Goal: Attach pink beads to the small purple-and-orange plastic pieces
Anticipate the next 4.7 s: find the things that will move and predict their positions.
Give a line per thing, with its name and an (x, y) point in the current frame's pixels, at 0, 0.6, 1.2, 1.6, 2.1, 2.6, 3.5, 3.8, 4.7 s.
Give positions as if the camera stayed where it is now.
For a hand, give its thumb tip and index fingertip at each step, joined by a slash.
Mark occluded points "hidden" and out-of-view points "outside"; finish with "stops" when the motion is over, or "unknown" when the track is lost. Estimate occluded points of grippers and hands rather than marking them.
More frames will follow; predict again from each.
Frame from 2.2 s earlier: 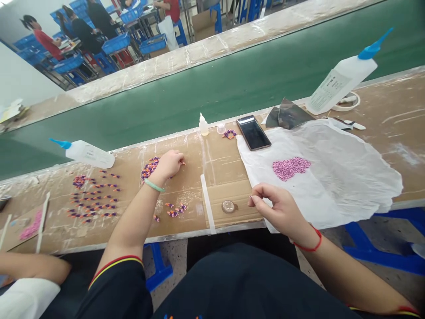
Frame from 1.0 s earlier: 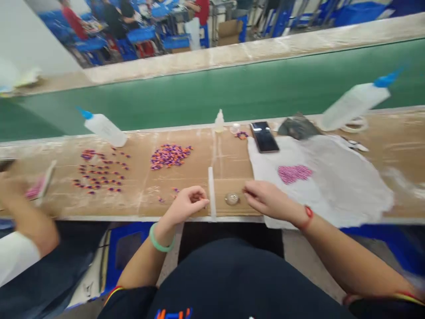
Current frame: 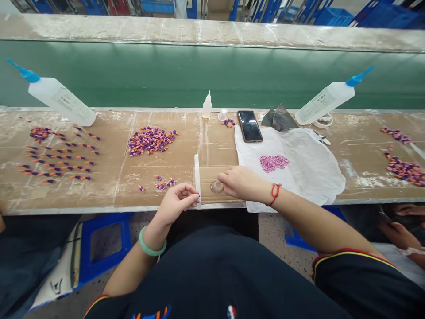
purple-and-orange plastic piece: (199, 197) (212, 199) (215, 201) (217, 200) (216, 201) (214, 194) hidden hidden hidden
purple-and-orange plastic piece: hidden hidden hidden hidden hidden hidden hidden (171, 148) (200, 181)
left hand: (203, 197)/(196, 196) (216, 204)/(206, 202) (219, 206)/(208, 204) (222, 206)/(211, 204) (221, 206)/(211, 204) (221, 199)/(210, 197) (163, 151)/(166, 151) (170, 152)/(170, 151) (209, 186)/(197, 187)
right hand: (224, 185)/(227, 187) (218, 200)/(223, 203) (221, 203)/(222, 207) (224, 202)/(225, 209) (223, 202)/(224, 210) (235, 188)/(231, 191) (268, 171)/(264, 176) (291, 170)/(289, 172) (271, 171)/(270, 174)

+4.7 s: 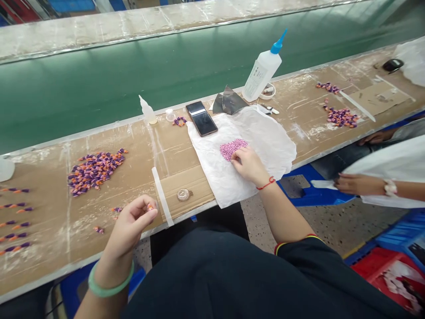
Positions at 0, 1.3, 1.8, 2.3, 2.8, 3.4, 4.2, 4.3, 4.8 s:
purple-and-orange plastic piece: (151, 207) (188, 201) hidden hidden hidden (163, 212) (165, 216) (164, 216) (163, 223)
small pink bead: hidden hidden hidden (196, 210) (194, 211) hidden hidden hidden (176, 216)
left hand: (161, 209)/(151, 214) (195, 199)/(201, 206) (197, 210)/(197, 213) (191, 208)/(191, 217) (187, 212)/(190, 220) (168, 211)/(162, 215) (173, 217)/(168, 219) (172, 217)/(167, 217) (164, 230)/(161, 227)
right hand: (233, 160)/(233, 164) (205, 195)/(203, 204) (198, 208)/(203, 210) (203, 211)/(203, 217) (199, 210)/(200, 217) (192, 197)/(195, 202) (187, 195)/(191, 198) (188, 195)/(191, 198) (175, 213)/(181, 219)

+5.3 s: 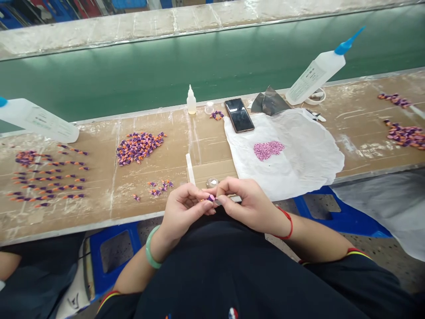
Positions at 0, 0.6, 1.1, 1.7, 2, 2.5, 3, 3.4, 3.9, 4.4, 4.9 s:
purple-and-orange plastic piece: (211, 198) (212, 199) (212, 199) (212, 193) (171, 185) hidden hidden hidden hidden hidden hidden
purple-and-orange plastic piece: hidden hidden hidden hidden hidden hidden (136, 171) (146, 164) (194, 188) (199, 194) (198, 194)
left hand: (214, 204)/(206, 202) (217, 204)/(207, 203) (216, 203)/(208, 203) (215, 196)/(212, 195) (175, 187)/(175, 187) (135, 164)/(140, 165) (138, 173)/(140, 173) (150, 166)/(149, 167) (195, 184)/(189, 191) (199, 190)/(193, 197) (199, 190)/(193, 197)
right hand: (218, 196)/(222, 204) (219, 197)/(221, 207) (218, 197)/(220, 208) (247, 171)/(242, 173) (256, 166)/(252, 168) (265, 165)/(261, 166) (270, 164)/(268, 164) (289, 158)/(285, 158) (272, 162)/(269, 161) (270, 160)/(269, 162) (267, 160)/(266, 161)

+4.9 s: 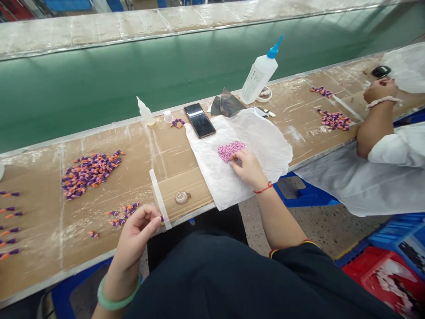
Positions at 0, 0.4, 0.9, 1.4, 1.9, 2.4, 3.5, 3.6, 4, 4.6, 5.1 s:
purple-and-orange plastic piece: (161, 219) (162, 217) (164, 219) (202, 210) (201, 217) (195, 206) (192, 208) (193, 207) (187, 213) (160, 223) (158, 222)
small pink bead: hidden hidden hidden (207, 186) (202, 196) hidden (193, 201) (193, 201) (191, 204) hidden hidden
left hand: (159, 216)/(157, 223) (162, 215)/(158, 222) (163, 216)/(162, 222) (205, 203)/(207, 190) (206, 210)/(205, 203) (199, 198)/(194, 204) (189, 203)/(189, 210) (190, 204)/(189, 210) (189, 207)/(186, 213) (165, 223)/(162, 223) (163, 222)/(159, 222)
right hand: (232, 163)/(231, 163) (237, 164)/(235, 163) (231, 162)/(235, 164) (209, 187)/(211, 190) (203, 197)/(201, 198) (197, 197)/(198, 200) (196, 200)/(197, 206) (197, 201)/(199, 207) (194, 205)/(197, 211) (187, 197)/(189, 201) (186, 197)/(189, 201)

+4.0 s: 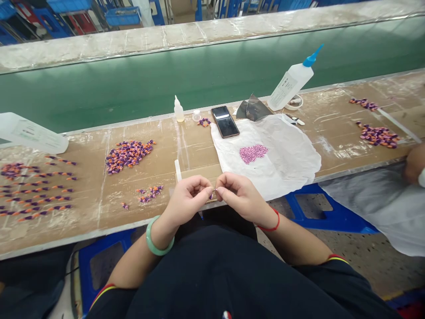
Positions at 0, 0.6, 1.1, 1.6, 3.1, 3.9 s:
purple-and-orange plastic piece: (211, 195) (187, 203) (187, 201) (193, 199) stops
small pink bead: (215, 189) hidden hidden (196, 201) stops
left hand: (214, 190)/(209, 196) (188, 203)/(184, 203) (186, 202)/(182, 202) (186, 202)/(185, 201) (190, 208)/(187, 206) (192, 206)/(188, 204)
right hand: (218, 189)/(220, 196) (206, 187)/(208, 191) (206, 187)/(209, 191) (196, 201)/(200, 203) (196, 205)/(199, 210) (198, 202)/(200, 206)

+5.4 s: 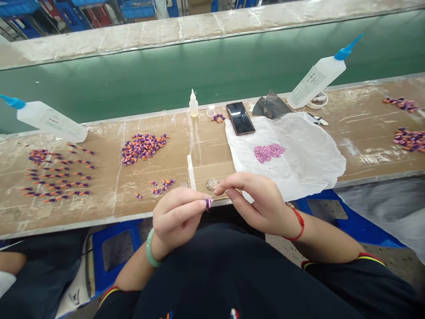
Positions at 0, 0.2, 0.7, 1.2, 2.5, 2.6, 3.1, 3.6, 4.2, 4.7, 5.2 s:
purple-and-orange plastic piece: (208, 203) (208, 203) (195, 190) (161, 200) (161, 200) (161, 200) (161, 200) (161, 200) hidden hidden hidden
purple-and-orange plastic piece: hidden hidden hidden hidden (182, 173) (190, 183) (213, 201) (188, 217) (116, 195) (135, 174) (164, 182)
small pink bead: (211, 202) (211, 202) (197, 188) hidden hidden hidden hidden hidden hidden hidden hidden
left hand: (202, 203)/(208, 206) (202, 203)/(209, 206) (194, 191)/(194, 193) (144, 160)/(142, 160) (184, 177)/(183, 177) (190, 184)/(188, 183) (217, 200)/(210, 204) (187, 217)/(184, 223) (119, 195)/(117, 201) (145, 176)/(134, 185) (168, 184)/(160, 186)
right hand: (229, 190)/(219, 194) (231, 188)/(221, 194) (240, 178)/(234, 181) (263, 172)/(260, 172) (281, 166)/(278, 167) (280, 167)/(278, 168) (277, 161)/(274, 161) (272, 164)/(272, 164) (272, 164)/(273, 164) (278, 163)/(274, 162) (273, 163)/(273, 164)

